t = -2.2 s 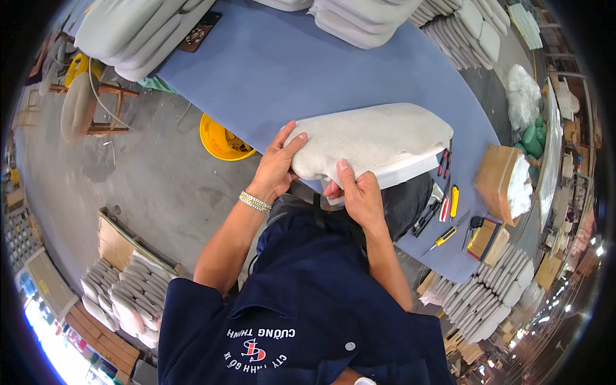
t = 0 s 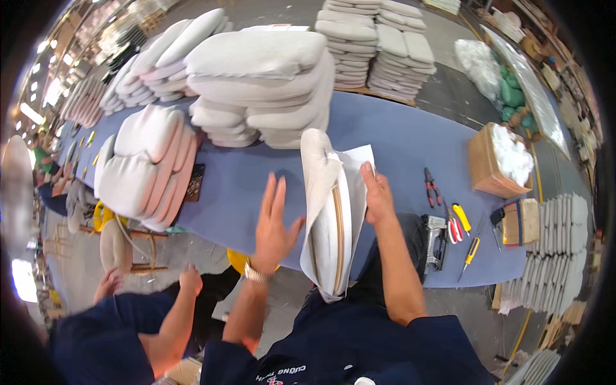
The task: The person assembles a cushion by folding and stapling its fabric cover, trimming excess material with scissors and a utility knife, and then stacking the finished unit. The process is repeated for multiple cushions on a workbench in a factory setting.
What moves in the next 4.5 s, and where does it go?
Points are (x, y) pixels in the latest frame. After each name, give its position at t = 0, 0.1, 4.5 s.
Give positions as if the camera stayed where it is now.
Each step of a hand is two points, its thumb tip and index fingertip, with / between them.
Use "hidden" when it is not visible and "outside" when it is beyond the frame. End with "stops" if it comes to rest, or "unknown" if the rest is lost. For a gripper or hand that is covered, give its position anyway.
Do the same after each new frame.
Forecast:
grey fabric-covered cushion: (329, 214) (323, 212) (368, 211)
left hand: (305, 230)/(288, 196) (294, 206)/(273, 163) (331, 251)/(329, 239)
right hand: (367, 164)/(350, 171) (360, 159)/(343, 168) (334, 232)/(344, 253)

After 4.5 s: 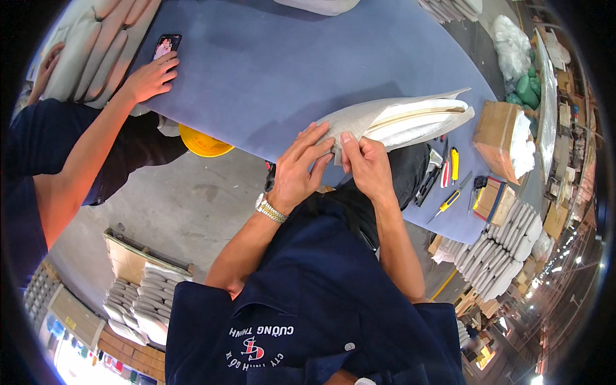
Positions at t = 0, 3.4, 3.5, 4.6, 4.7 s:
silver pneumatic staple gun: (429, 173) (431, 180) (437, 179) (368, 194) (367, 194)
left hand: (327, 153)/(331, 139) (340, 159)/(336, 124) (337, 161)/(333, 126) (333, 171)/(337, 129) (333, 171)/(337, 129)
right hand: (343, 133)/(344, 162) (433, 177)/(444, 171) (436, 176)/(442, 175) (353, 212)/(360, 192) (353, 212)/(359, 192)

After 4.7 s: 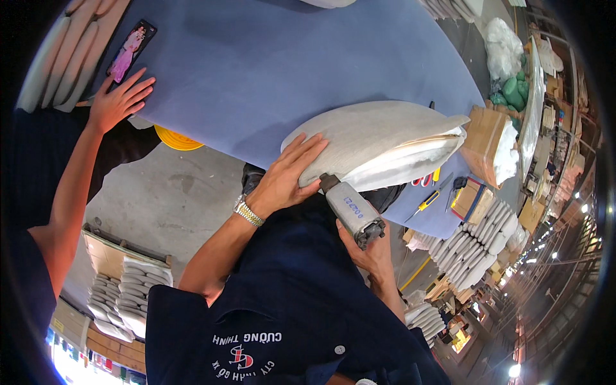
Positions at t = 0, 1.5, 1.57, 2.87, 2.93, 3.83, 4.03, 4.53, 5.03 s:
grey fabric-covered cushion: (377, 143) (380, 143) (381, 144) (352, 133) (354, 133) (337, 151) (361, 155) (378, 153) (358, 148)
silver pneumatic staple gun: (353, 209) (358, 217) (367, 220) hidden hidden (403, 179) stops
left hand: (318, 182)/(325, 139) (313, 179)/(327, 137) (315, 176)/(327, 133) (263, 141)/(258, 120) (259, 131)/(256, 115) (247, 150)/(241, 126) (333, 169)/(341, 131) (368, 183)/(392, 141) (351, 94)/(349, 74)
right hand: (338, 226)/(345, 206) (334, 225)/(346, 211) (348, 227)/(361, 212) (436, 146)/(425, 137) (433, 145)/(422, 133) (395, 168)/(393, 174) (396, 161)/(394, 163) (404, 162)/(396, 169) (396, 176)/(387, 185)

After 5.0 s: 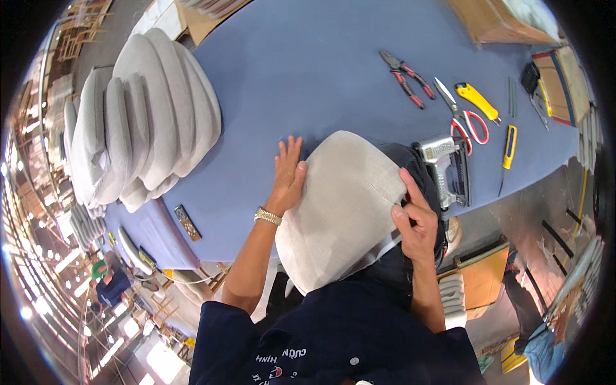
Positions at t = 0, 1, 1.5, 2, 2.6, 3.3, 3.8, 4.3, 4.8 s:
grey fabric-covered cushion: (339, 212) (350, 224) (322, 209) (319, 207) (301, 214) (336, 230) (342, 223) stops
silver pneumatic staple gun: (443, 168) (443, 168) (443, 168) (443, 168) (443, 168) (442, 157) (448, 154) (444, 198) (429, 198)
left hand: (305, 163)/(298, 140) (350, 229)/(356, 170) (318, 190)/(330, 129) (317, 183)/(319, 148) (327, 161)/(314, 112) (368, 170)/(348, 124) (376, 165)/(354, 120) (376, 170)/(356, 122) (365, 182)/(356, 122)
right hand: (395, 209)/(398, 220) (371, 213)/(382, 221) (335, 167)/(349, 178) (324, 173)/(338, 180) (337, 145)/(340, 157) (436, 168)/(434, 163) (441, 172)/(461, 154) (424, 223)/(431, 190) (411, 214)/(413, 188)

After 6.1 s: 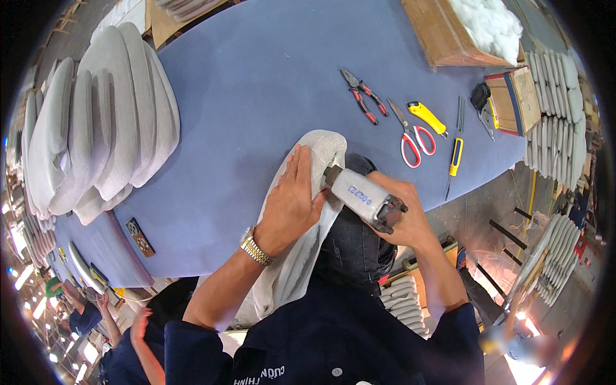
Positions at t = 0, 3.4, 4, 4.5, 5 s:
grey fabric-covered cushion: (300, 226) (282, 248) (276, 239) (280, 242) (289, 233)
silver pneumatic staple gun: (364, 197) (410, 183) stops
left hand: (321, 195)/(302, 147) (276, 181)/(262, 153) (258, 167)/(263, 155) (278, 192)/(277, 184) (280, 184)/(280, 177)
right hand: (361, 216)/(363, 188) (286, 227)/(308, 194) (289, 193)/(297, 187) (293, 194)/(298, 190) (402, 146)/(410, 138)

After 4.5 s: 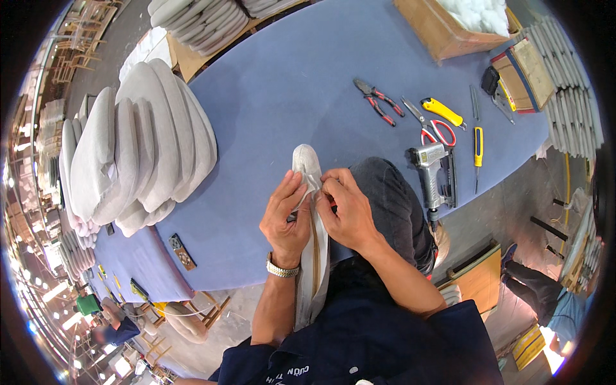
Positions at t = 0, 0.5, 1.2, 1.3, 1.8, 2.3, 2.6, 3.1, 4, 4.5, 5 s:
grey fabric-covered cushion: (310, 241) (318, 232) (322, 232) (312, 226) (333, 224) (330, 226) (331, 228) (328, 240) (320, 244) stops
red and white scissors: (430, 126) (430, 126) (432, 113) (431, 106) (429, 122) (379, 202) (369, 210) (349, 219) (346, 236) (337, 235) (333, 227)
left hand: (305, 194)/(303, 186) (307, 187)/(306, 180) (308, 174)/(305, 166) (291, 171)/(290, 165) (336, 174)/(337, 162) (345, 167)/(339, 160) (336, 163)/(329, 155) (315, 166)/(317, 161) (304, 178)/(305, 174) (301, 186)/(301, 182) (304, 184)/(305, 178)
right hand: (319, 195)/(324, 192) (421, 143)/(428, 133) (432, 122)/(435, 97) (431, 111)/(438, 90) (430, 120)/(419, 99) (377, 211)/(366, 180) (361, 217)/(349, 179) (338, 218)/(328, 209) (339, 221)/(333, 238) (329, 221)/(321, 236) (321, 218)/(325, 238)

